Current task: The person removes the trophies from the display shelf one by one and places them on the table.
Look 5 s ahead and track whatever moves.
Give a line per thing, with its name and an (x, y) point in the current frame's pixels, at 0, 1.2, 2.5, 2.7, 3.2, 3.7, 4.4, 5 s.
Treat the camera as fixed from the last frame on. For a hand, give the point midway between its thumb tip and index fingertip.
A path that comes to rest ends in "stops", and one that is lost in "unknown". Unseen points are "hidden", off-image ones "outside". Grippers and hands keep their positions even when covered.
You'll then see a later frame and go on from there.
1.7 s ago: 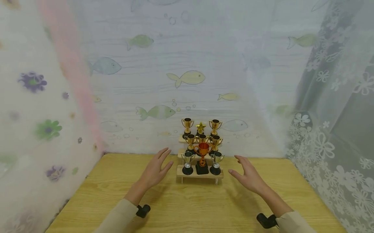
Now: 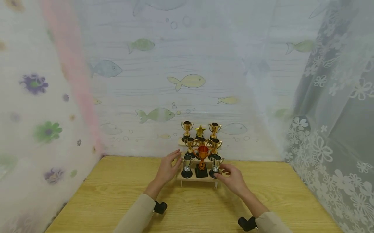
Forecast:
small silver trophy: (216, 166) (215, 167) (224, 168) (225, 168) (230, 168) (234, 168) (239, 169) (241, 170)
right hand: (214, 170) (212, 171) (220, 171) (222, 171) (226, 172) (231, 172) (235, 173) (237, 174)

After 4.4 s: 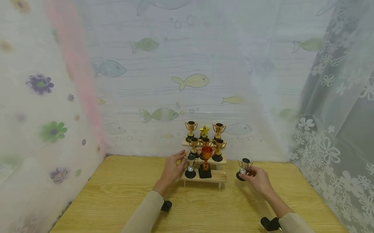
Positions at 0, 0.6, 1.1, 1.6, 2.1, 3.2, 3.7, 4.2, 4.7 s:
small silver trophy: (243, 170) (245, 171) (247, 172) stops
right hand: (239, 173) (242, 174) (244, 175) (245, 176) (246, 176) (247, 176) (251, 178) (250, 180) (242, 179)

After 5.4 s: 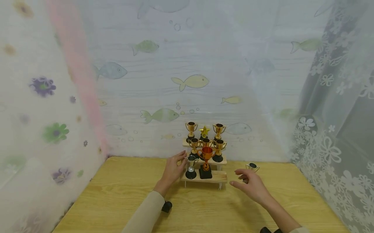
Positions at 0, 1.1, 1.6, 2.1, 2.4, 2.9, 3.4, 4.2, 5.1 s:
red-bronze trophy with square base: (206, 163) (206, 163) (206, 163) (206, 162) (206, 162) (206, 162) (205, 162) (209, 163) (219, 165)
right hand: (230, 177) (211, 172) (206, 171) (202, 170) (202, 170) (202, 170) (201, 170) (205, 171) (215, 173)

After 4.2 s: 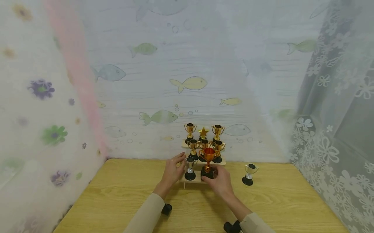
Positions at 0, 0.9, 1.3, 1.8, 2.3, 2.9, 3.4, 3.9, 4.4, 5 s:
red-bronze trophy with square base: (208, 164) (218, 166) (222, 167) (228, 168) (233, 165) (234, 162) stops
right hand: (204, 172) (214, 175) (219, 176) (224, 178) (229, 175) (230, 171) stops

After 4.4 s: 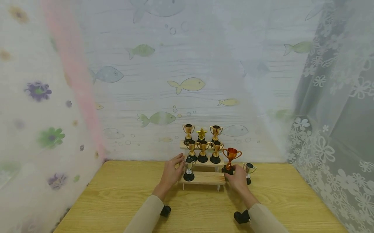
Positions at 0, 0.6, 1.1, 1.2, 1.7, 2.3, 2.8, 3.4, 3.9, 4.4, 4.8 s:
right hand: (227, 170) (227, 171) (227, 171) (227, 171) (228, 172) (228, 175) (230, 176) (227, 176) (219, 175) (208, 174) (201, 174)

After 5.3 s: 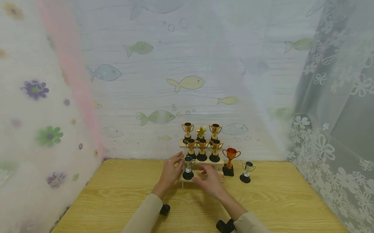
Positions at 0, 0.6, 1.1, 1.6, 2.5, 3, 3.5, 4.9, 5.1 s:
small silver trophy: (188, 168) (188, 168) (188, 168) (189, 168) (191, 168) (196, 169) (200, 169) (217, 169) (219, 170)
right hand: (193, 172) (187, 172) (185, 172) (185, 171) (188, 173) (192, 173) (196, 174) (213, 175) (216, 175)

